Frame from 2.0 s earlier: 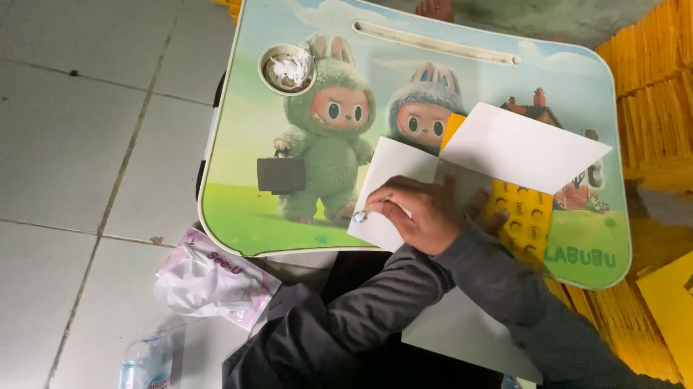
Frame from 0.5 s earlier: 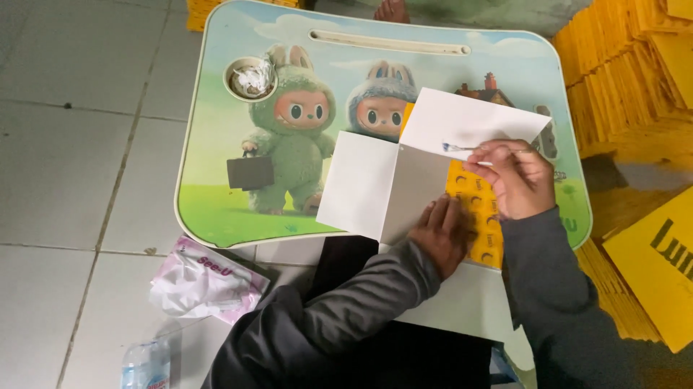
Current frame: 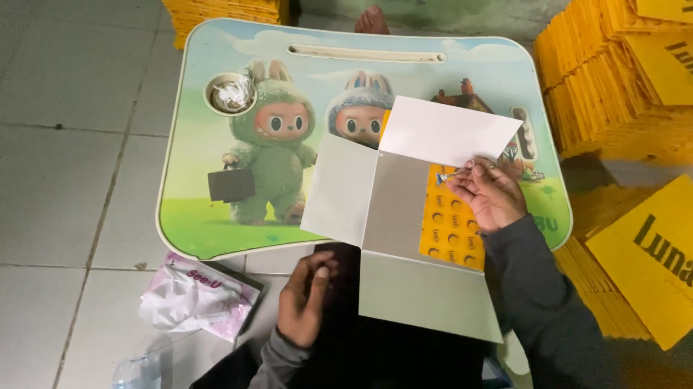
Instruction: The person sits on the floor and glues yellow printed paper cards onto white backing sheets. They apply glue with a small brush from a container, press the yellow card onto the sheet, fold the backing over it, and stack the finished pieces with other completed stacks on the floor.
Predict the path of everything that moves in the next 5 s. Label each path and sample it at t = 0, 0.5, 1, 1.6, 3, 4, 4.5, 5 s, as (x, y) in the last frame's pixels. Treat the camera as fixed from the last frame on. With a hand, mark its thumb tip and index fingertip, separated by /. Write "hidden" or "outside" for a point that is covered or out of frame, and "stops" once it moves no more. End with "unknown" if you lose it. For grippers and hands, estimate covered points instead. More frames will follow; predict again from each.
yellow paper bag with white flaps: (424, 211) (422, 210) (419, 210) (426, 197) (407, 211) (411, 212) stops
small glue brush: (456, 176) (463, 175) (456, 184) (562, 383) (501, 180) (487, 129) (465, 112) (470, 114)
left hand: (323, 275)/(330, 256) (367, 194)/(382, 179) (426, 200)/(430, 166) (434, 192)/(439, 162) (438, 202)/(454, 173) (439, 199)/(451, 170) (439, 201)/(449, 172) (439, 204)/(448, 175)
right hand: (477, 173)/(472, 164) (479, 171)/(474, 168) (490, 167)/(483, 176) outside (521, 184)/(524, 179) (493, 122)/(494, 117) (472, 106)/(468, 107) (481, 110)/(476, 106)

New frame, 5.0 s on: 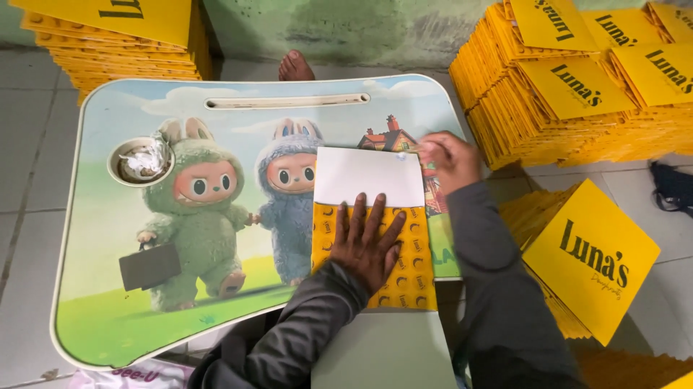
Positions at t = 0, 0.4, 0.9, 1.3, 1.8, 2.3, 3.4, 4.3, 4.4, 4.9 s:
yellow paper bag with white flaps: (371, 257) (371, 257) (364, 245) (375, 249) (364, 250) (374, 261) stops
small glue brush: (415, 150) (412, 153) (541, 350) (508, 363) outside (391, 190) (340, 197) (341, 143) (349, 145) (351, 144)
right hand: (425, 145)/(419, 141) (419, 148)/(416, 146) (553, 359)/(554, 354) (510, 368)/(514, 365) outside (417, 191)/(417, 186) (347, 195)/(345, 192) (345, 139)/(343, 140) (354, 139)/(351, 139) (358, 138)/(353, 136)

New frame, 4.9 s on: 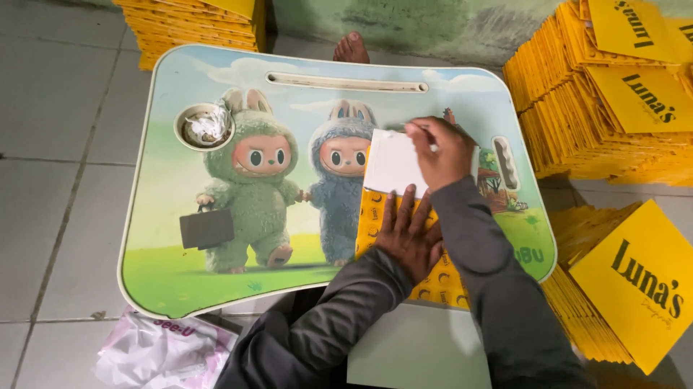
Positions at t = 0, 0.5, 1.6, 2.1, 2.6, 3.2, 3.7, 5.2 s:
yellow paper bag with white flaps: (414, 249) (414, 248) (402, 175) (398, 173) (401, 177) (401, 176) (399, 173) (400, 181)
small glue brush: (406, 131) (393, 148) (492, 232) (488, 239) (493, 279) (449, 291) (421, 298) (370, 81)
left hand: (440, 244)/(446, 212) (442, 244)/(446, 215) (419, 233)/(423, 192) (420, 235)/(419, 192) (419, 235)/(420, 193) (422, 238)/(418, 191) (421, 236)/(414, 189) (365, 150)/(337, 82)
right hand: (414, 125)/(409, 123) (403, 144)/(399, 146) (513, 232)/(501, 232) (510, 242)/(496, 239) (519, 283)/(498, 278) (462, 315)/(461, 299) (424, 334)/(423, 318) (385, 83)/(373, 77)

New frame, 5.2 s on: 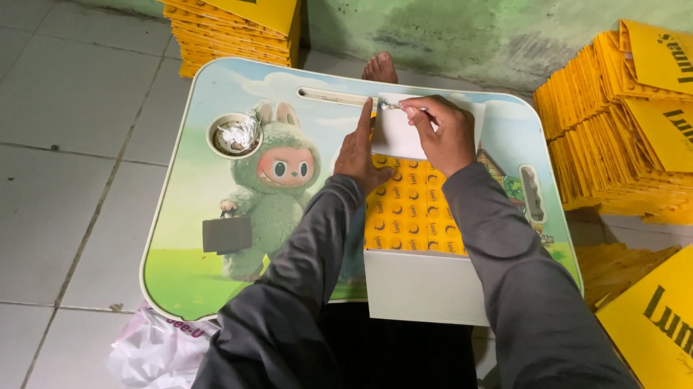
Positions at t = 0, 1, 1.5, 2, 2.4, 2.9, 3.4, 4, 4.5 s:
yellow paper bag with white flaps: (420, 205) (422, 204) (422, 203) (425, 188) stops
small glue brush: (400, 106) (390, 138) (446, 143) (455, 272) (390, 251) (385, 261) (383, 288) (408, 312) (430, 317)
left hand: (387, 171)/(366, 103) (388, 172)/(368, 103) (387, 174)/(367, 112) (378, 276)/(391, 221) (377, 294)/(387, 210) (371, 308)/(387, 213) (365, 308)/(386, 216) (356, 303)/(388, 216) (360, 304)/(387, 216)
right hand: (415, 109)/(403, 102) (396, 137)/(387, 133) (485, 143)/(478, 136) (480, 280)/(473, 275) (403, 250)/(396, 245) (396, 262)/(385, 261) (394, 305)/(387, 293) (419, 340)/(413, 329) (432, 351)/(432, 339)

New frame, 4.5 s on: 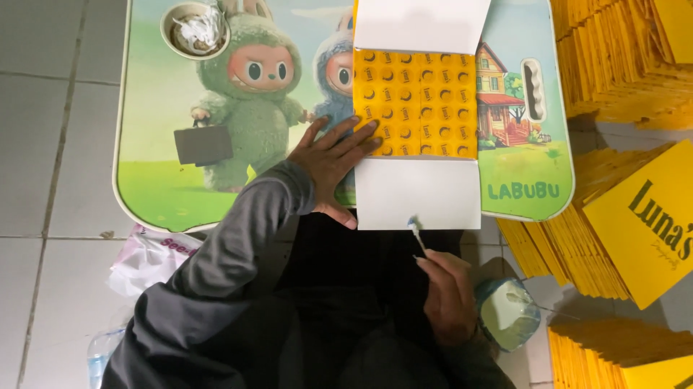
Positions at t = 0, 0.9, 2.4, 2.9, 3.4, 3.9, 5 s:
yellow paper bag with white flaps: (415, 105) (422, 113) (422, 177) (421, 176) (430, 153) (467, 142) (457, 145)
small glue brush: (420, 240) (385, 24) (526, 147) (507, 188) (548, 164) (562, 327) (530, 346)
left hand: (349, 232)/(376, 139) (388, 136)/(391, 85) (363, 159)/(367, 83) (381, 160)/(383, 139) (423, 142)/(438, 119) (479, 159)/(489, 126) (442, 210)/(471, 140)
right hand: (422, 271)/(422, 260) (400, 14)/(389, 14) (550, 102)/(534, 129) (505, 143)/(499, 165) (582, 129)/(576, 138) (565, 334)/(567, 329) (529, 349)/(532, 341)

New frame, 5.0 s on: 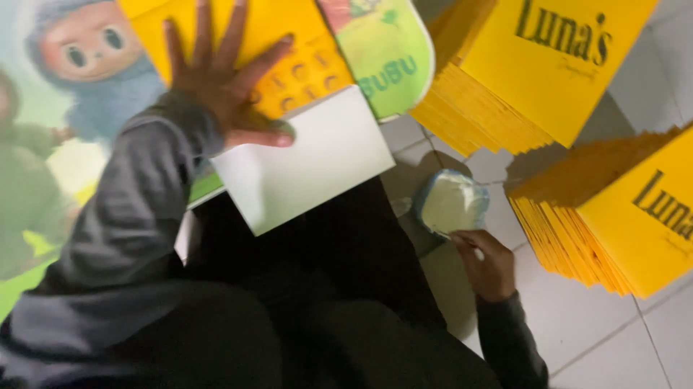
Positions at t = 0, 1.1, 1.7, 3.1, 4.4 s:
yellow paper bag with white flaps: (262, 56) (252, 61) (249, 63) (250, 71) (241, 42)
small glue brush: (455, 241) (319, 221) (305, 222) (480, 251) hidden
left hand: (284, 146)/(284, 42) (289, 150)/(286, 46) (288, 152)/(286, 48) (279, 152)/(286, 54) (257, 115)/(278, 58)
right hand: (455, 244)/(456, 235) (334, 245)/(329, 234) (320, 250)/(319, 240) (480, 269)/(483, 263) (356, 167)/(347, 142)

